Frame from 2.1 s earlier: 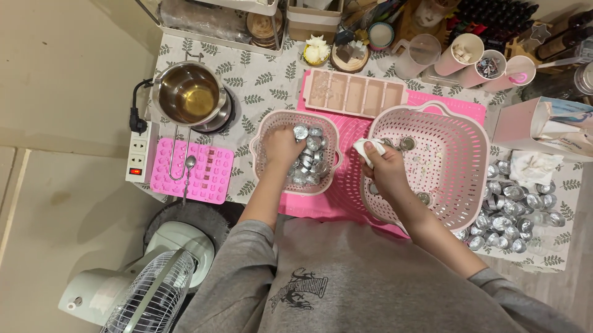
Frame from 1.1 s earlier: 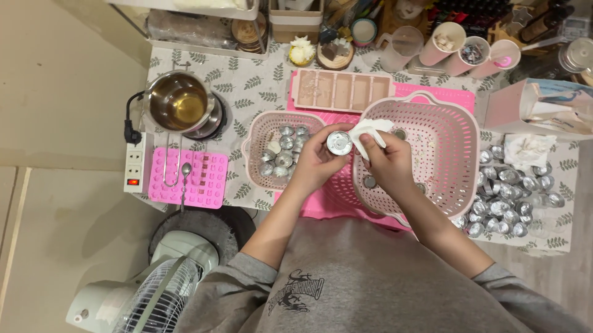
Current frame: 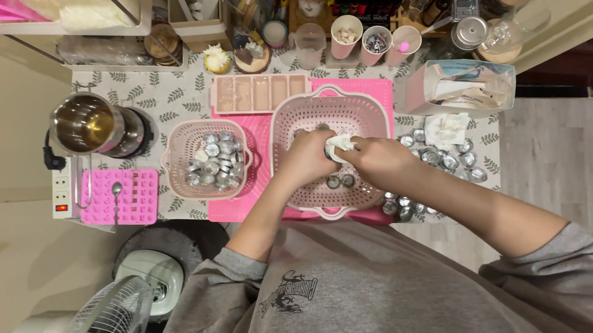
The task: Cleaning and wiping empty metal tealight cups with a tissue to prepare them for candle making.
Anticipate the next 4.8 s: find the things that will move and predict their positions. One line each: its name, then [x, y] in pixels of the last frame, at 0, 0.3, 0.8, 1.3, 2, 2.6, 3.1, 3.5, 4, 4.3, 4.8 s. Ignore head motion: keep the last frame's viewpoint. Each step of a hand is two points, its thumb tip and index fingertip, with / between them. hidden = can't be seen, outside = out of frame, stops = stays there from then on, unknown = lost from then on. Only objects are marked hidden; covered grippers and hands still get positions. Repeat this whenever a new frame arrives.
white tissue: [340, 145] [356, 147] [358, 155] [363, 149] [363, 163] [394, 143] [372, 129] [354, 141] [348, 154] [361, 149] [378, 132]
metal tealight cup: [331, 151] [344, 153] [346, 150] [348, 145] [347, 151] [323, 150] [331, 146] [337, 149] [337, 150] [326, 148] [327, 149]
left hand: [341, 163]/[338, 149] [348, 158]/[349, 143] [347, 155]/[351, 144] [336, 131]/[358, 132] [345, 148]/[347, 141] [305, 135]/[319, 133] [321, 128]/[328, 131] [333, 132]/[338, 136] [335, 135]/[335, 134] [318, 131]/[327, 132] [320, 124]/[334, 136]
right hand: [360, 165]/[338, 151] [371, 166]/[352, 156] [358, 160]/[363, 169] [365, 154]/[371, 166] [374, 168]/[384, 170] [401, 146]/[396, 155] [378, 162]/[364, 144] [364, 166]/[350, 152] [347, 159]/[347, 169] [372, 152]/[364, 159] [379, 158]/[367, 147]

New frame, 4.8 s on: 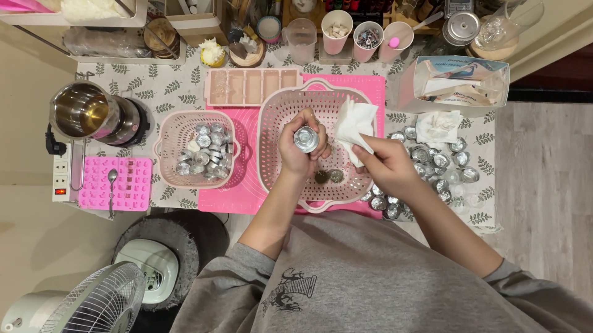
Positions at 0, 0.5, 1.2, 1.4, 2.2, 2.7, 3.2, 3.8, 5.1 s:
white tissue: [356, 125] [332, 147] [360, 127] [344, 131] [346, 138] [369, 122] [356, 118] [367, 114] [346, 129]
metal tealight cup: [306, 140] [319, 143] [313, 138] [320, 140] [314, 133] [311, 126] [324, 130] [326, 138] [329, 141]
left hand: [299, 116]/[313, 128] [314, 124]/[322, 131] [298, 121]/[316, 126] [308, 124]/[324, 125] [324, 130]/[316, 120] [297, 101]/[321, 119] [313, 107]/[333, 122] [309, 109]/[331, 131] [315, 118]/[330, 145]
right hand: [355, 150]/[345, 139] [333, 165]/[322, 151] [363, 156]/[353, 138] [356, 160]/[339, 143] [354, 144]/[349, 153] [364, 146]/[357, 130] [350, 149]/[346, 129] [369, 136]/[356, 135] [361, 150]/[355, 159]

